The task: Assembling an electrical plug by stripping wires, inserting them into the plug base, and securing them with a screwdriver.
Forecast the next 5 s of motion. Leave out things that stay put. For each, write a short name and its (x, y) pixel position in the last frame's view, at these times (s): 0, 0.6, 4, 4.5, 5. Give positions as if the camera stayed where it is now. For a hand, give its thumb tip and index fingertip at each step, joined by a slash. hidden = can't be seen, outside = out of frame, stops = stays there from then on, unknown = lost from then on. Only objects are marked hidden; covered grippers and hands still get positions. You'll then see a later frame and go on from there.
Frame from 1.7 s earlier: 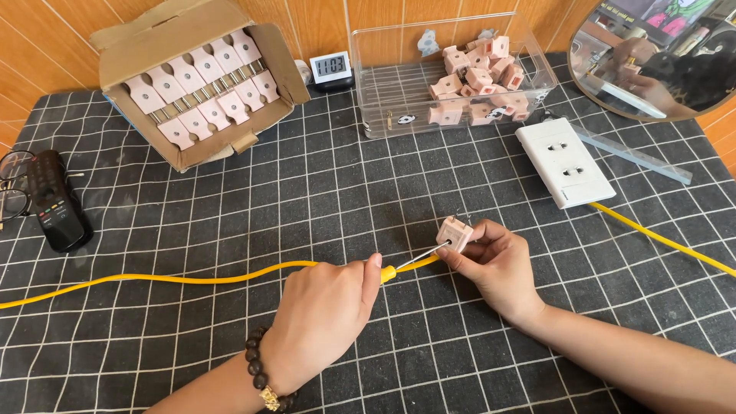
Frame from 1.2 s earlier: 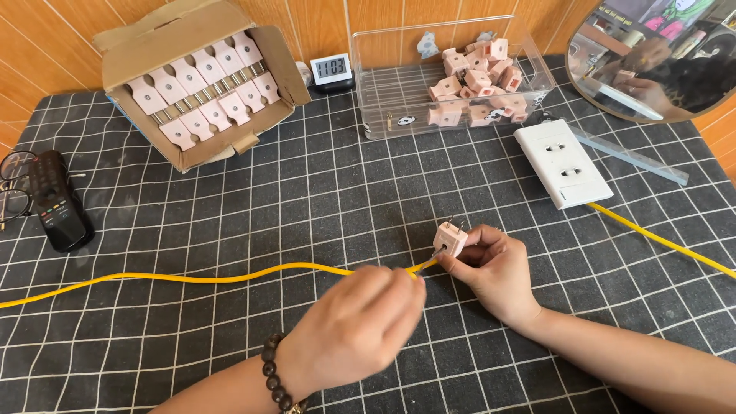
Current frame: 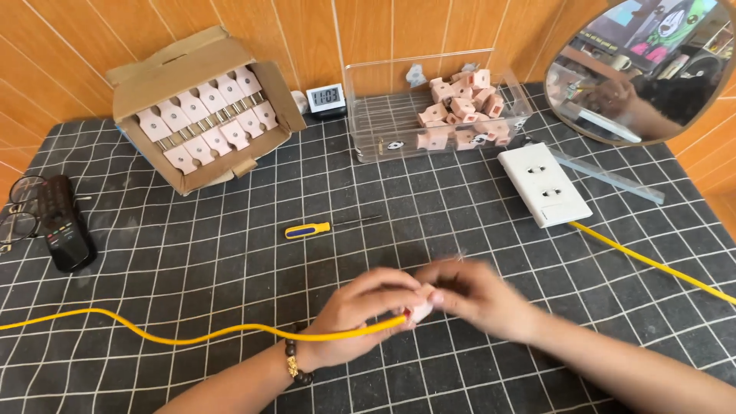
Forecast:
pink plug with yellow cord: (417, 307) (385, 263) (399, 280) stops
white socket box with yellow cord: (544, 184) (436, 265) (423, 283) stops
left hand: (414, 322)/(423, 301) (389, 276)/(389, 249) (404, 322)/(401, 255) stops
right hand: (430, 299)/(411, 295) (451, 304)/(439, 225) unknown

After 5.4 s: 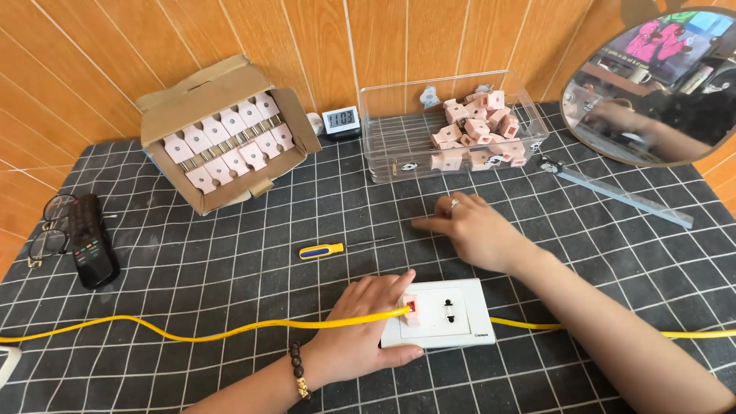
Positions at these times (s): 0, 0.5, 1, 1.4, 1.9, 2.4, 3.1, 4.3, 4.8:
right hand: (458, 231)/(414, 221) (473, 214)/(444, 216) (500, 213)/(466, 212) (484, 220)/(434, 208) (483, 239)/(440, 247) (520, 228)/(481, 237) (481, 256)/(429, 273) unknown

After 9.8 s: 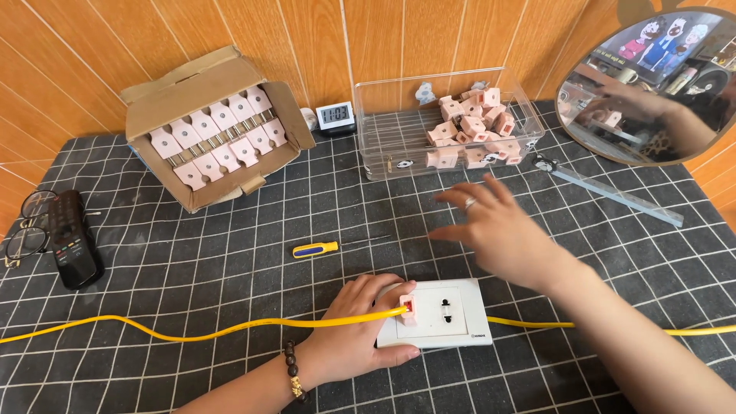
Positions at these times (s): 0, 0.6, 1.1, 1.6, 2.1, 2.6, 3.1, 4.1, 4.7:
left hand: (413, 351)/(413, 285) (413, 351)/(413, 284) (413, 351)/(414, 284) (414, 353)/(414, 285) (415, 353)/(409, 274) (418, 353)/(405, 271) (416, 352)/(415, 283) (419, 353)/(404, 268) (417, 353)/(414, 284)
right hand: (492, 235)/(428, 238) (524, 227)/(475, 229) (478, 254)/(425, 269) (484, 249)/(452, 256) (442, 355)/(430, 275) (449, 356)/(444, 263) (448, 354)/(440, 263) (449, 355)/(436, 269) (450, 355)/(432, 277)

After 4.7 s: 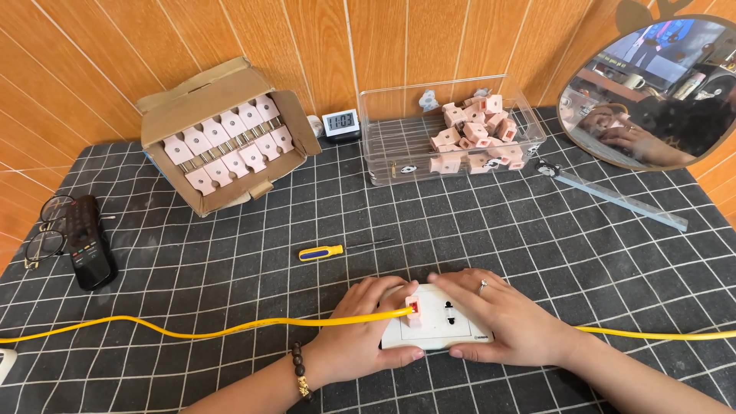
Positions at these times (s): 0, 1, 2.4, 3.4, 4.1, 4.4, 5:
pink plug with yellow cord: (413, 310) (413, 310) (413, 310) (403, 308) (451, 308) stops
left hand: (419, 353)/(416, 286) (420, 353)/(406, 270) (419, 354)/(415, 285) (421, 347)/(410, 293) (422, 347)/(408, 283) (423, 344)/(407, 273) (423, 342)/(411, 273)
right hand: (452, 356)/(434, 279) (451, 355)/(428, 291) (450, 356)/(439, 269) (396, 325)/(394, 302) (449, 324)/(442, 296) (453, 355)/(448, 264) (449, 355)/(445, 266)

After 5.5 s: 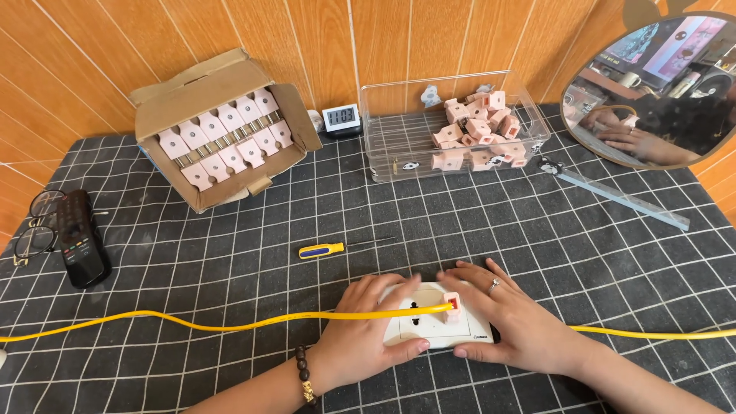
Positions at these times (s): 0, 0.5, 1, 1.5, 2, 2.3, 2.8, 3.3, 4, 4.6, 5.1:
left hand: (426, 343)/(419, 281) (426, 343)/(417, 275) (424, 343)/(419, 283) (425, 342)/(417, 283) (425, 341)/(417, 280) (424, 342)/(410, 267) (426, 342)/(411, 266) (424, 341)/(411, 266) (423, 343)/(418, 281) (423, 342)/(412, 268) (424, 342)/(411, 267)
right hand: (454, 354)/(439, 280) (455, 354)/(439, 280) (453, 352)/(438, 283) (454, 354)/(441, 278) (454, 352)/(442, 276) (455, 356)/(449, 265) (454, 356)/(454, 261) (455, 355)/(455, 260) (455, 355)/(442, 281) (455, 356)/(453, 260) (454, 356)/(453, 260)

